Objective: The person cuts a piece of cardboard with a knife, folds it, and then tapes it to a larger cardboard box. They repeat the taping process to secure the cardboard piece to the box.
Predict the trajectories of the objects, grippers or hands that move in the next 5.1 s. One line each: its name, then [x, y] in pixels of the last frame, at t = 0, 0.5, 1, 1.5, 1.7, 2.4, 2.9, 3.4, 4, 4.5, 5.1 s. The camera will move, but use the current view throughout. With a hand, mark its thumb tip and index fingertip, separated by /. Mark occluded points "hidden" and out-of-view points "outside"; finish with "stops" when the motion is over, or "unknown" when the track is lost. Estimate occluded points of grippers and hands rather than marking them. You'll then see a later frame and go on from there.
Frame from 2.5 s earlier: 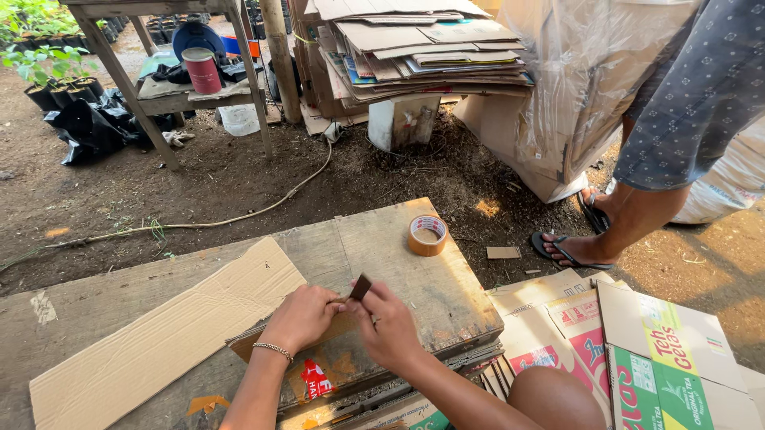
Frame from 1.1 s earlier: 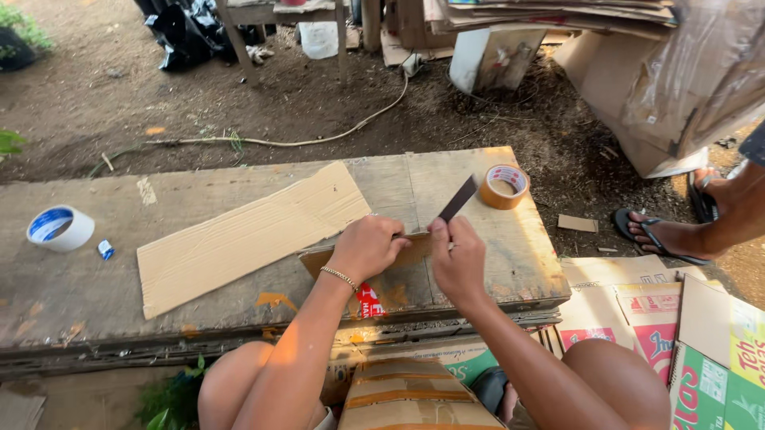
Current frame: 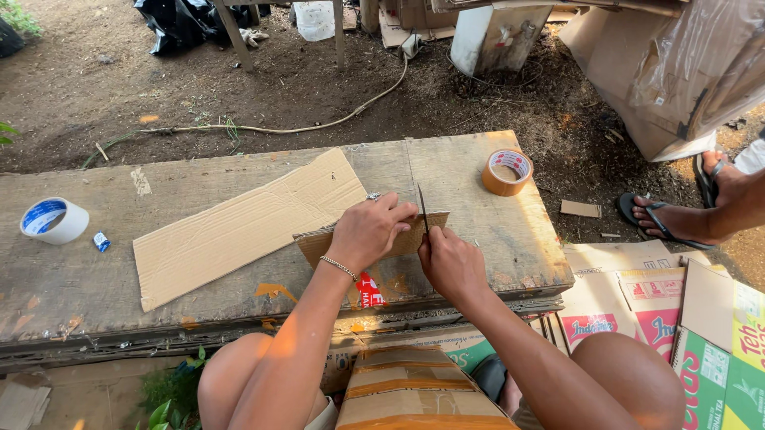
knife blade: [423, 215] [423, 201] [423, 222] [427, 230] [425, 228] [421, 200] [422, 218] [426, 246] [428, 244] [417, 215] [426, 251]
short rectangular cardboard piece: [373, 242] [372, 242] [371, 246] [370, 246] [370, 247] [371, 245] [369, 246] [369, 252] [368, 251] [369, 251] [359, 251]
left hand: [408, 227]/[410, 213] [408, 227]/[409, 214] [406, 227]/[407, 216] [407, 230]/[407, 217] [407, 231]/[407, 219] [406, 229]/[408, 218] [405, 228]/[407, 218] [406, 236]/[406, 226] [406, 238]/[398, 225] [407, 237]/[401, 226] [405, 230]/[400, 218]
right hand: [425, 240]/[435, 244] [423, 229]/[432, 233] [422, 253]/[435, 260] [426, 253]/[437, 270] [426, 255]/[437, 263] [421, 230]/[431, 236] [423, 246]/[434, 254] [425, 271]/[437, 275] [433, 264]/[446, 278] [419, 238]/[431, 251] [425, 267]/[436, 280]

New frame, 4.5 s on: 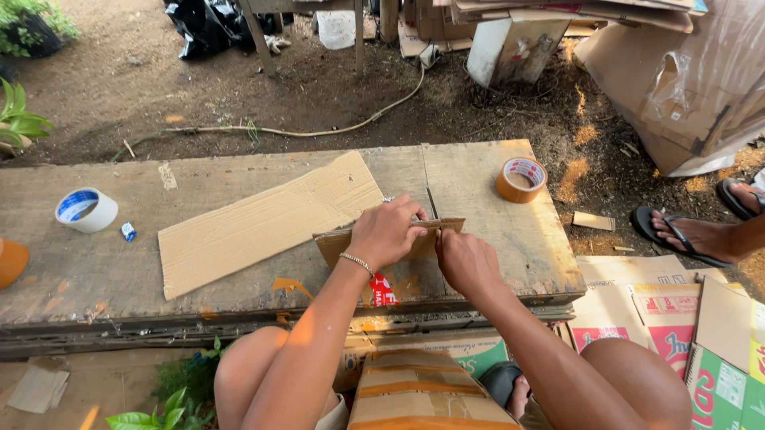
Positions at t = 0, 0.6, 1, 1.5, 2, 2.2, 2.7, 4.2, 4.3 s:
knife blade: [435, 213] [442, 250] [441, 264] [439, 249] [437, 247] [437, 244] [438, 236] [443, 259] [443, 258]
short rectangular cardboard piece: [387, 245] [377, 245] [374, 248] [375, 246] [375, 238] [374, 234] [375, 240] [376, 248] [376, 247]
left hand: [425, 233]/[419, 222] [423, 227]/[418, 215] [422, 234]/[419, 217] [421, 229]/[412, 220] [419, 221]/[413, 211] [419, 218]/[412, 209] [421, 220]/[414, 209] [424, 238]/[412, 223] [424, 237]/[412, 224]
right hand: [437, 235]/[447, 249] [440, 266]/[450, 279] [438, 278]/[452, 296] [438, 262]/[450, 279] [435, 263]/[447, 273] [437, 260]/[446, 273] [436, 246]/[447, 259] [448, 280]/[461, 292] [447, 280]/[458, 289]

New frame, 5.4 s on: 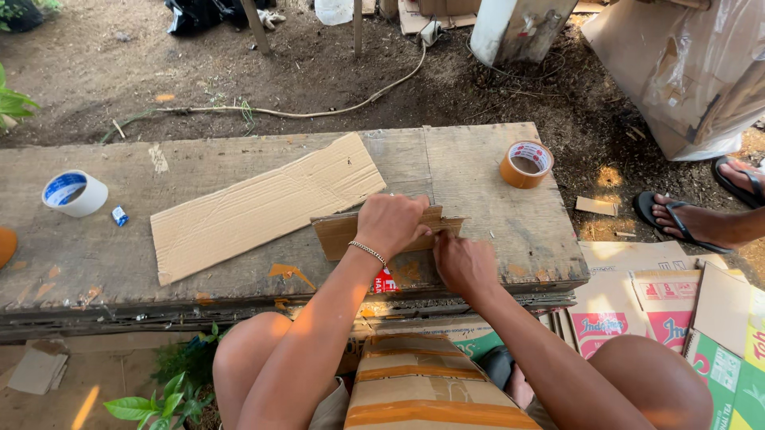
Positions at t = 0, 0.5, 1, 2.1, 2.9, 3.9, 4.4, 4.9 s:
knife blade: [438, 234] [439, 249] [441, 264] [507, 144] [470, 190] [465, 217] stops
short rectangular cardboard piece: [374, 233] [375, 236] [358, 223] [423, 181] [372, 159] [420, 157] [374, 139] [363, 138]
small cardboard strip: [453, 226] [457, 252] [443, 239] [443, 239] [443, 239] [443, 239] [438, 241] [442, 257]
left hand: [430, 233]/[415, 212] [430, 235]/[413, 213] [413, 223]/[396, 201] [438, 199]/[414, 163] [317, 146]/[322, 142] [380, 139]/[377, 115] [326, 132]/[323, 115] [312, 127]/[310, 112]
right hand: [437, 239]/[446, 247] [436, 256]/[442, 253] [450, 288]/[462, 296] [493, 166]/[474, 178] [479, 208]/[483, 213] outside/[755, 277] [421, 262]/[429, 227] [495, 196]/[449, 200]

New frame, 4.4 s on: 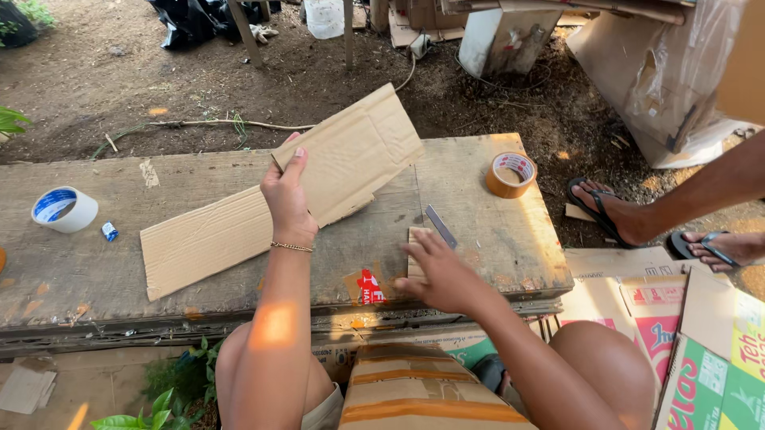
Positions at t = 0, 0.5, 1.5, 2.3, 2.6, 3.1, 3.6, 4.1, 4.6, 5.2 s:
short rectangular cardboard piece: [350, 155] [338, 155] [375, 143] [418, 277] [321, 324] outside outside outside outside outside
small cardboard strip: [417, 254] [418, 270] hidden hidden hidden hidden hidden hidden hidden hidden
taped cardboard box: [424, 391] [424, 391] [424, 391] [424, 391] [424, 391] [424, 391] [424, 391] outside outside outside
left hand: [302, 150]/[299, 133] [288, 145]/[286, 130] [316, 138]/[315, 119] [244, 178]/[273, 137] [214, 264]/[234, 200] outside/[321, 352] outside/[455, 396] outside outside outside
right hand: [399, 276]/[408, 240] [465, 212]/[424, 215] [573, 359]/[499, 403] unknown

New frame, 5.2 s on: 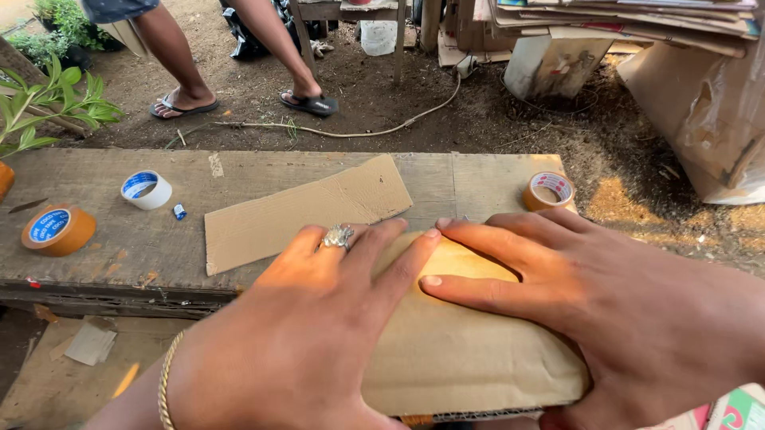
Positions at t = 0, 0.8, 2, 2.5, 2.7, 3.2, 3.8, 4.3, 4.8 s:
short rectangular cardboard piece: [460, 334] [469, 345] [444, 349] [459, 329] [455, 324] [466, 325] [494, 307] [491, 301] [485, 284]
taped cardboard box: [466, 423] [490, 422] [427, 426] [439, 402] [418, 401] hidden hidden hidden [424, 378]
left hand: outside/[430, 229] outside/[426, 248] [436, 388]/[415, 250] [396, 300]/[423, 228] [388, 336]/[414, 286] [381, 378]/[380, 312] [392, 388]/[399, 306] [393, 389]/[400, 307] [263, 211]/[338, 156]
right hand: outside/[425, 272] outside/[452, 274] [458, 419]/[426, 271] [469, 386]/[426, 252] [460, 387]/[428, 251] outside/[576, 244] [541, 255]/[511, 263] [426, 378]/[466, 321] [401, 400]/[462, 315]

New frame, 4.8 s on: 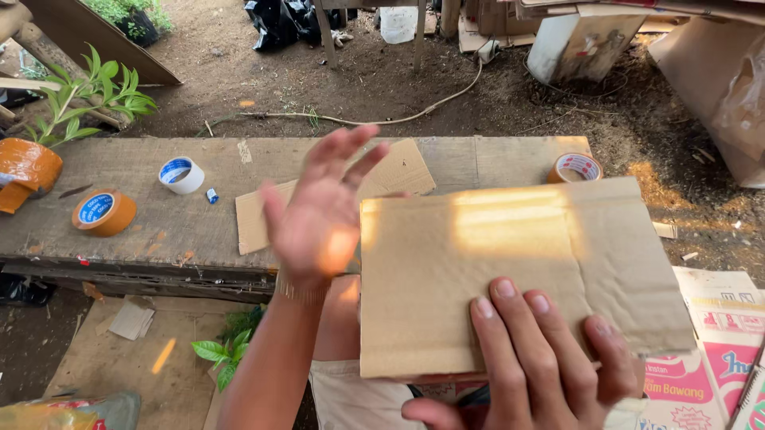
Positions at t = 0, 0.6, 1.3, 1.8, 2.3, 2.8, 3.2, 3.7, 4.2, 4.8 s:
short rectangular cardboard piece: [516, 278] [527, 358] [587, 307] [556, 267] [548, 272] [504, 297] [529, 288] [537, 281] [542, 281] [506, 299]
taped cardboard box: [445, 381] outside outside [480, 326] [433, 398] outside outside outside outside outside
left hand: [267, 195]/[349, 136] [407, 241]/[498, 297] outside/[529, 285] [455, 373]/[500, 251] [459, 281]/[450, 253] [437, 331]/[453, 219] [459, 327]/[481, 232] [445, 315]/[451, 203] [433, 328]/[438, 193] [369, 308]/[412, 193]
right hand: [419, 409]/[489, 314] outside/[516, 412] outside/[691, 327] [635, 310]/[629, 272] [626, 254]/[574, 247] [591, 313]/[576, 201] [609, 301]/[589, 196] [635, 275]/[592, 179] [695, 272]/[604, 183] [617, 156]/[612, 137]

